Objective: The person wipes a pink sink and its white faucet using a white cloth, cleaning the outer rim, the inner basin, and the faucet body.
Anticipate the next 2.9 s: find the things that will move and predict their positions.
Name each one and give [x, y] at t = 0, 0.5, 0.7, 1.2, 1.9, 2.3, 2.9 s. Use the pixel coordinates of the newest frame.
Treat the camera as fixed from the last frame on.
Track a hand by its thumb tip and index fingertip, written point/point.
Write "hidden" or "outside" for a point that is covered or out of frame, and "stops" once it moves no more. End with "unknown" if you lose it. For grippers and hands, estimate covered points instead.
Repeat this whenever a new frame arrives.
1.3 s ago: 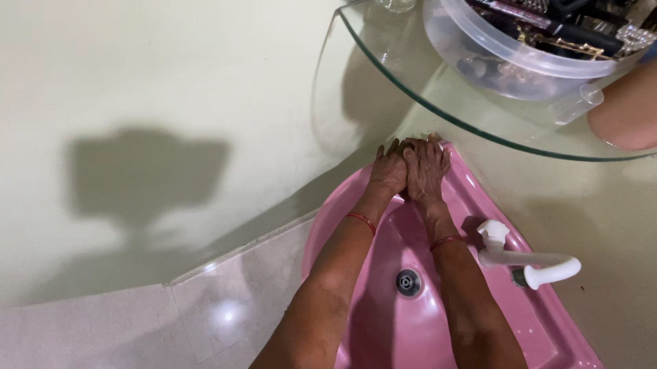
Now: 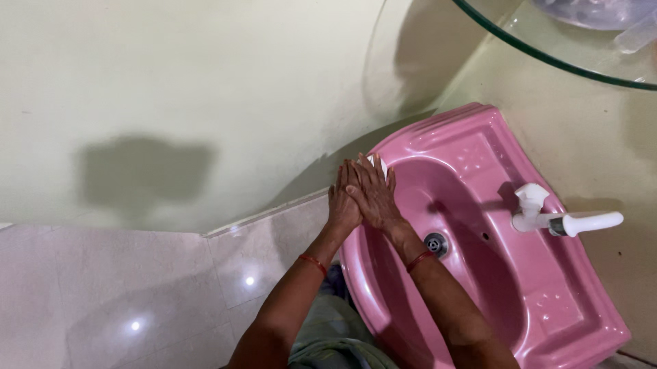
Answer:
white cloth: [376, 166] [368, 178] [359, 202] [368, 262] [385, 313] outside outside
left hand: [374, 188]/[354, 161] [373, 200]/[351, 171] [370, 227]/[346, 196] [386, 293]/[358, 259] [379, 318]/[363, 278] [461, 349]/[460, 306] [472, 358]/[464, 313]
right hand: [347, 187]/[356, 161] [340, 199]/[353, 174] [332, 228]/[346, 199] [345, 298]/[350, 262] [375, 318]/[399, 287] outside outside

